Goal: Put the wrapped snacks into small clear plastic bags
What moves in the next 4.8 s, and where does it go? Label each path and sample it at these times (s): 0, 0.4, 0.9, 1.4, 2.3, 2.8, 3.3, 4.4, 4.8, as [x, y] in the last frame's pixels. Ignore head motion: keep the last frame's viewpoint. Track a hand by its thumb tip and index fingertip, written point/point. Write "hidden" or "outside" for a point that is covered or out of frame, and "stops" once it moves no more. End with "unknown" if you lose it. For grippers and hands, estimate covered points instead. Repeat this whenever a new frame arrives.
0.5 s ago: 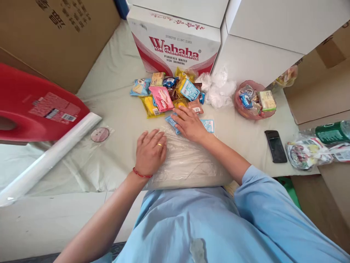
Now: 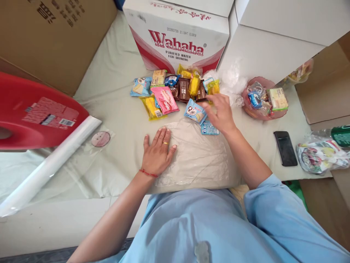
light blue puffy snack packet: [195, 112] [190, 135] [189, 151] [195, 146] stops
flat blue and white sachet: [209, 129] [209, 129] [209, 129] [213, 123] [229, 117] stops
clear plastic wrap piece: [194, 155] [194, 155] [194, 155] [194, 155] [191, 147] [189, 140] [195, 141] [188, 146] [198, 145]
left hand: [174, 145]/[171, 130] [174, 144]/[168, 129] [173, 144]/[170, 130] [173, 144]/[171, 130] [151, 159]/[158, 145] [160, 143]/[156, 138] [165, 155]/[173, 149] [171, 142]/[159, 128] [171, 142]/[170, 139]
right hand: [203, 106]/[203, 99] [194, 136]/[187, 132] [190, 161]/[186, 147] [202, 141]/[197, 132] [215, 168]/[208, 167] [215, 141]/[211, 142] [196, 124]/[193, 120] [188, 142]/[182, 143] [193, 161]/[182, 157]

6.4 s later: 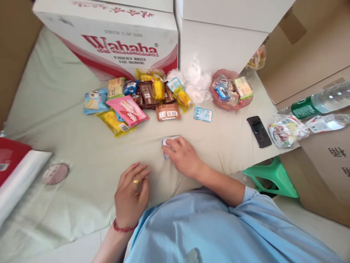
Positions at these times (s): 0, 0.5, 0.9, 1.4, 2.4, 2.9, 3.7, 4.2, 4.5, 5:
light blue puffy snack packet: [170, 145] [173, 157] [227, 104] [229, 77] [233, 75] stops
clear plastic wrap piece: [170, 145] [173, 157] [227, 104] [229, 77] [233, 75] stops
clear plastic wrap piece: hidden hidden hidden hidden [209, 103] [175, 142] [173, 142] [175, 136] [181, 137] [181, 140]
left hand: [147, 178]/[152, 173] [176, 156]/[173, 152] [143, 176]/[139, 166] [131, 188]/[130, 182] [141, 164]/[144, 160] [166, 140]/[162, 133] [165, 142]/[159, 134] [154, 136]/[152, 135] [149, 134]/[146, 137] [155, 138]/[151, 140]
right hand: [169, 154]/[161, 152] [178, 157]/[174, 151] [235, 106]/[239, 97] [236, 76]/[235, 74] [215, 97]/[216, 98] [190, 135]/[192, 133] [186, 142]/[188, 143] [207, 130]/[208, 132] [212, 128]/[214, 128] [204, 131]/[201, 118]

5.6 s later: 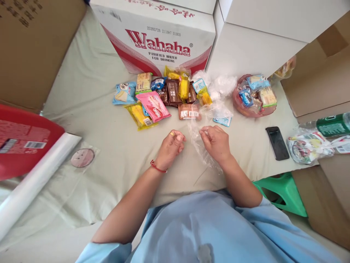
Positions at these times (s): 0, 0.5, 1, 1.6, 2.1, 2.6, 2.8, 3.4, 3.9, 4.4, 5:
light brown snack packet: [189, 112] [189, 112] [189, 112] [189, 112] [189, 112] [189, 112] [189, 112] [192, 110] [185, 148] [190, 151] [188, 153]
clear plastic wrap piece: [200, 142] [199, 145] [196, 155] [189, 159] [200, 163] stops
left hand: [183, 134]/[183, 139] [182, 135]/[178, 136] [181, 133]/[180, 138] [142, 142]/[145, 148] [178, 155]/[177, 143] [178, 157]/[176, 142] [178, 157]/[176, 143] [180, 158]/[177, 143] [176, 155]/[173, 139] [168, 157]/[168, 142] [157, 195]/[165, 182]
right hand: [201, 132]/[200, 134] [223, 137]/[219, 139] [220, 160]/[224, 137] [215, 142]/[217, 147] [221, 141]/[219, 150] [220, 101]/[218, 97] [218, 93]/[217, 95] [197, 112]/[195, 107] [190, 150]/[187, 143] [192, 158]/[186, 145] [217, 181]/[212, 170]

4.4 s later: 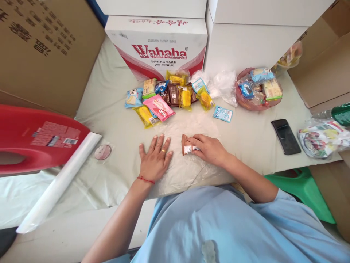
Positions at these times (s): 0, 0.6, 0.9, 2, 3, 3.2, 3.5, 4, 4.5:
light brown snack packet: [190, 145] [188, 147] [188, 147] [191, 145] [189, 145] [191, 141] [190, 144] [182, 144] [187, 138]
clear plastic wrap piece: [192, 161] [192, 161] [186, 144] [180, 139] [201, 142] [204, 140] [200, 143] [183, 144] [189, 138]
left hand: [170, 151]/[170, 138] [160, 185]/[168, 173] [157, 162]/[161, 161] [187, 153]/[192, 146] [182, 149]/[181, 148] [193, 149]/[196, 146] [192, 157]/[196, 147] [186, 163]/[192, 159] [172, 165]/[176, 159]
right hand: [192, 152]/[186, 139] [217, 174]/[212, 163] [214, 156]/[211, 158] [184, 127]/[184, 128] [191, 157]/[179, 156] [200, 161]/[189, 159] [212, 143]/[211, 137] [181, 141]/[180, 143] [189, 142]/[182, 135]

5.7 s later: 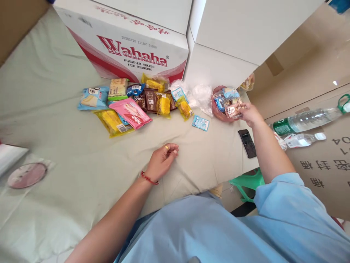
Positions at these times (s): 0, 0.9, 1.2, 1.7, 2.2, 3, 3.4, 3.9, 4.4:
clear plastic wrap piece: hidden [198, 98] [201, 113] [173, 151] [178, 142] [181, 149] [178, 144] [181, 151] [168, 157]
left hand: [177, 152]/[179, 149] [175, 153]/[177, 148] [165, 146]/[170, 143] [169, 148]/[166, 145] [157, 138]/[159, 135] [169, 150]/[171, 145] [165, 144]/[169, 145] [174, 162]/[179, 154] [143, 176]/[134, 157]
right hand: [239, 108]/[238, 106] [204, 102]/[201, 101] [214, 106]/[215, 107] [186, 138]/[188, 138] [195, 142]/[195, 141] [202, 143]/[202, 143] [207, 140]/[208, 139] [188, 146]/[188, 147] [188, 157]/[186, 158]

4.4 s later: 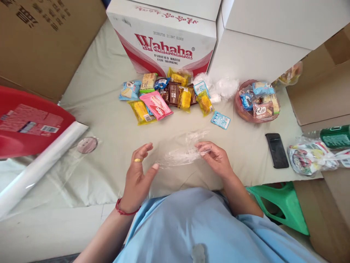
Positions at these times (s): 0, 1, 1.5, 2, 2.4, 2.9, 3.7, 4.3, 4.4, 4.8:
pink snack packet: [156, 104] [156, 104] [156, 104] [156, 104] [156, 104] [156, 104] [165, 98] [178, 152] [175, 152] [182, 151]
clear plastic wrap piece: [180, 150] [191, 157] [187, 158] [176, 155] [169, 159] stops
left hand: [158, 163]/[153, 144] [163, 147]/[161, 148] [165, 149]/[160, 147] [149, 155]/[139, 137] [151, 160]/[151, 144] [160, 153]/[165, 145] [164, 157]/[165, 142] stops
right hand: [202, 153]/[200, 154] [212, 139]/[210, 130] [192, 159]/[185, 156] [188, 167]/[182, 157] [199, 163]/[194, 157] [157, 208]/[148, 204] [170, 104]/[170, 100] [181, 148]/[175, 134] [178, 156]/[169, 143] [211, 120]/[211, 113]

